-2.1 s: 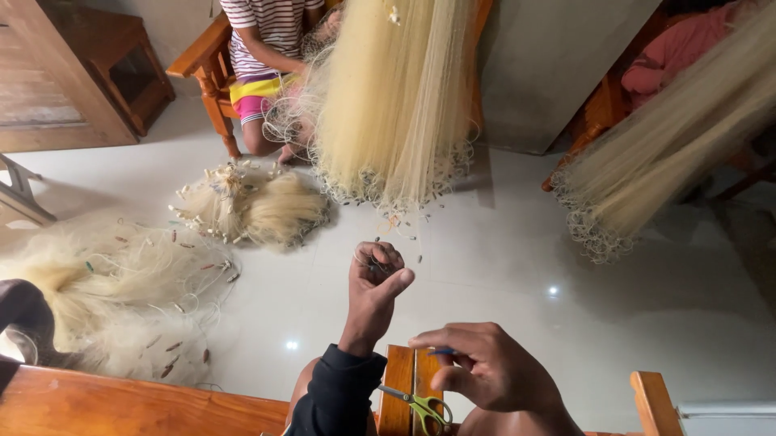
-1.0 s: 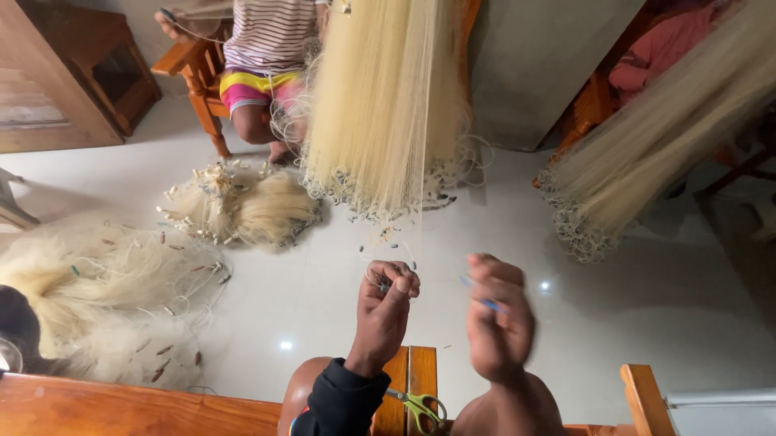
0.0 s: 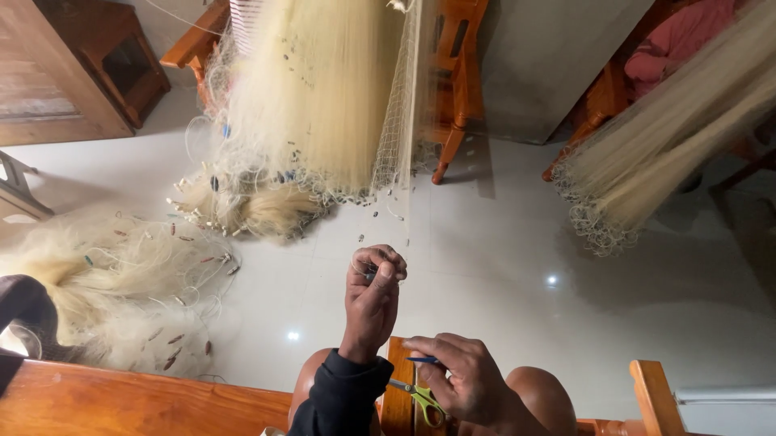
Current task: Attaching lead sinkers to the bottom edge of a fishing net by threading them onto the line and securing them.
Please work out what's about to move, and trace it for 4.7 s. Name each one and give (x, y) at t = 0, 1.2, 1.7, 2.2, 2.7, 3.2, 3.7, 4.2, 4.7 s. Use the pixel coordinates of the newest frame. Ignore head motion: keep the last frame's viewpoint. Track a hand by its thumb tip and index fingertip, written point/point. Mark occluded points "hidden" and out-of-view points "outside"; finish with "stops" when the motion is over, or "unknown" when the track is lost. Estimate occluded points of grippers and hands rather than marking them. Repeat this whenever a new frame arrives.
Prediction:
blue netting needle: (426, 360) (495, 359) (443, 245) (429, 229) (426, 241) (470, 263) (509, 295) (476, 367) (438, 265)
left hand: (390, 270)/(384, 267) (411, 281)/(398, 277) (393, 231)/(385, 247) (396, 226)/(391, 242) (397, 235)/(394, 250) (409, 247)/(402, 259) (400, 254)/(393, 258) (427, 241)/(405, 253) (397, 221)/(393, 238)
right hand: (421, 367)/(406, 345) (461, 360)/(450, 352) (456, 244)/(448, 235) (440, 226)/(438, 224) (431, 237)/(429, 236) (460, 256)/(454, 250) (499, 307)/(503, 284) (447, 356)/(438, 349) (449, 260)/(449, 255)

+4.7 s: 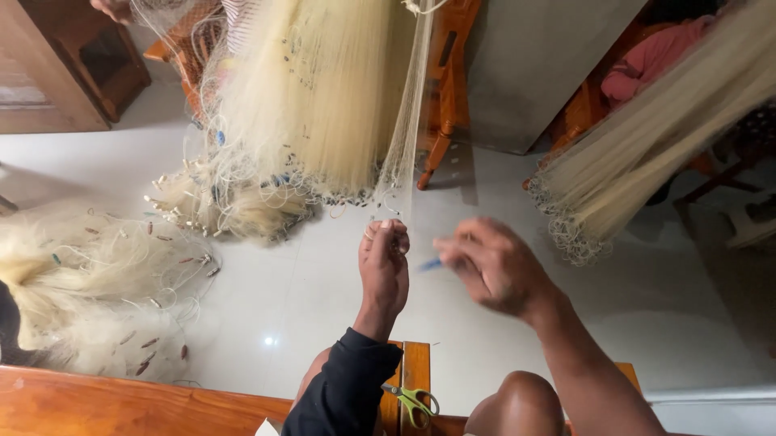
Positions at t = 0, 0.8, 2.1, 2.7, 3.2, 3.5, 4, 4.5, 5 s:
blue netting needle: (433, 264) (413, 240) (448, 326) (480, 292) (480, 260) (472, 268) (410, 251) (358, 225) (368, 221)
green-handled scissors: (409, 398) (409, 398) (409, 398) (409, 398) (409, 398) (409, 398) (409, 398) (409, 398) (419, 377)
pale yellow fishing net with lead sinkers: (370, 115) (369, 117) (377, 108) (381, 104) (384, 109) (385, 108) (402, 109) (394, 109) (394, 112)
left hand: (392, 220)/(387, 237) (384, 236)/(379, 259) (412, 228)/(393, 237) (395, 213)/(403, 212) (376, 231)/(378, 235) (376, 240)/(381, 244) (432, 265)/(420, 255) (388, 230)/(382, 234) (396, 228)/(387, 231)
right hand: (444, 259)/(443, 254) (420, 228)/(428, 233) (431, 325)/(419, 319) (469, 297)/(455, 281) (476, 278)/(472, 268) (468, 277)/(468, 263) (410, 253)/(410, 242) (432, 362)/(426, 365) (429, 387)/(427, 393)

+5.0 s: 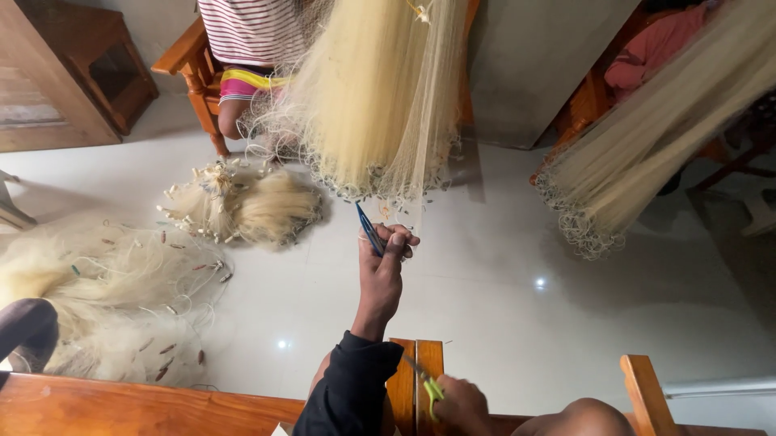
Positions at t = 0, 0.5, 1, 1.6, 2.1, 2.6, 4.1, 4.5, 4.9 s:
blue netting needle: (370, 230) (374, 234) (376, 236) (381, 239) (348, 230) (346, 231) (494, 252) (477, 270) (479, 277)
green-handled scissors: (428, 383) (477, 280) (463, 271) (467, 270) (419, 399) hidden (431, 427) stops
pale yellow fishing net with lead sinkers: (390, 121) (388, 115) (380, 115) (383, 118) (387, 122) (394, 119) (401, 114) (406, 121) (412, 122)
left hand: (398, 236)/(390, 239) (402, 236)/(393, 241) (407, 239)/(398, 244) (408, 241)/(399, 247) (375, 233)/(378, 232) (373, 233)/(379, 232) (414, 260)/(402, 270) (407, 272)/(393, 278) (375, 269)/(370, 263)
right hand: (439, 392)/(437, 398) (477, 303)/(485, 265) (466, 294)/(470, 255) (473, 292)/(477, 256) (424, 406)/(424, 397) unknown

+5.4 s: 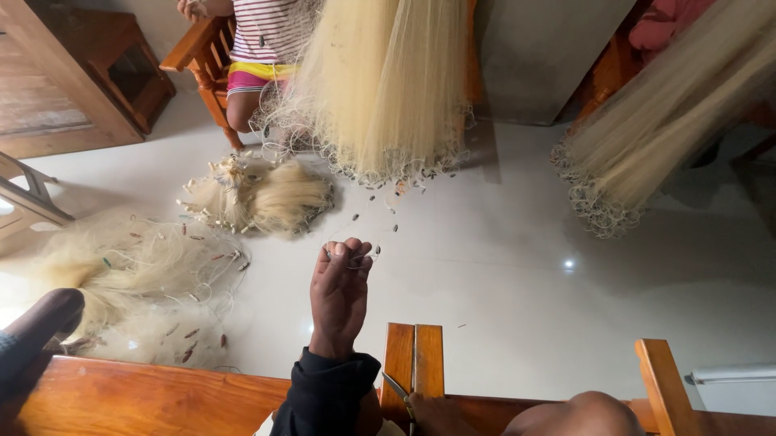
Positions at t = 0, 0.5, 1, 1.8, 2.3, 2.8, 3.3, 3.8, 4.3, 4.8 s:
blue netting needle: (479, 269) (484, 277) (465, 267) (465, 273) (465, 277) (463, 276) (460, 276) (456, 275) (449, 298) (527, 272)
green-handled scissors: (406, 400) (470, 264) (441, 271) (436, 275) (448, 274) (418, 377) (419, 381) (424, 386) stops
pale yellow fishing net with lead sinkers: (395, 107) (385, 112) (363, 125) (362, 126) (374, 124) (390, 114) (400, 104) (386, 97) (383, 93) (390, 98)
left hand: (339, 249)/(340, 254) (385, 276)/(359, 280) (392, 285)/(367, 291) (404, 284)/(381, 291) (380, 269)/(362, 278) (313, 256)/(320, 252) (311, 259)/(325, 263) (398, 283)/(401, 281) (441, 317)/(410, 299) (417, 298)/(388, 295)
right hand: (435, 395)/(437, 393) (474, 294)/(478, 272) (459, 290)/(450, 253) (454, 288)/(442, 261) (461, 296)/(450, 265) (430, 383)/(431, 379) (433, 387)/(429, 371) (453, 283)/(440, 274) (460, 300)/(447, 290) (547, 269)/(533, 258)

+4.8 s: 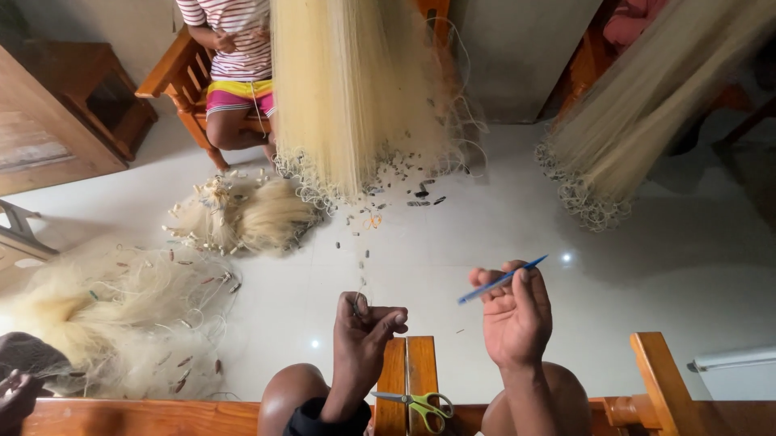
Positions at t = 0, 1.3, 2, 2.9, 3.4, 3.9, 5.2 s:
blue netting needle: (501, 280) (525, 266) (512, 263) (444, 301) (452, 298) (422, 315) (426, 259)
pale yellow fishing net with lead sinkers: (352, 115) (361, 144) (344, 150) (333, 155) (339, 155) (347, 151) (339, 127)
left hand: (394, 314)/(366, 313) (393, 315)/(358, 313) (393, 314)/(360, 318) (403, 319)/(376, 314) (400, 317)/(370, 316) (400, 320)/(365, 313) (365, 283)/(368, 287)
right hand: (519, 275)/(505, 265) (531, 265)/(516, 260) (503, 277)/(497, 268) (422, 313)/(421, 310) (430, 309)/(430, 302) (407, 324)/(402, 307) (409, 272)/(400, 273)

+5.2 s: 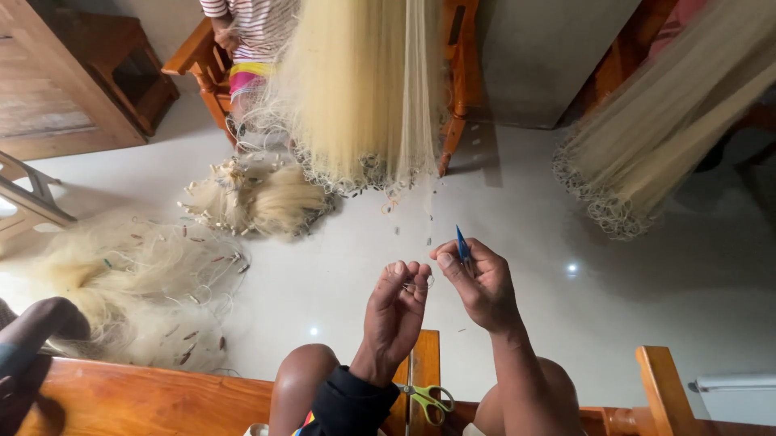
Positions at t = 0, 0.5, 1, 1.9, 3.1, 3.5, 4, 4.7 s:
blue netting needle: (463, 248) (446, 269) (442, 283) (443, 282) (407, 284) (397, 275) (392, 416) (418, 282)
pale yellow fishing net with lead sinkers: (388, 109) (378, 119) (371, 132) (377, 135) (381, 133) (374, 130) (370, 125) (378, 123)
left hand: (398, 267)/(400, 272) (391, 284)/(373, 291) (401, 299)/(374, 298) (404, 302)/(373, 305) (398, 289)/(366, 295) (410, 285)/(378, 295) (397, 284)/(367, 293) (400, 293)/(370, 293)
right hand: (445, 260)/(435, 260) (427, 281)/(421, 282) (425, 297)/(418, 297) (422, 296)/(418, 301) (419, 287)/(414, 292) (408, 285)/(396, 255) (391, 398)/(386, 393) (418, 294)/(419, 277)

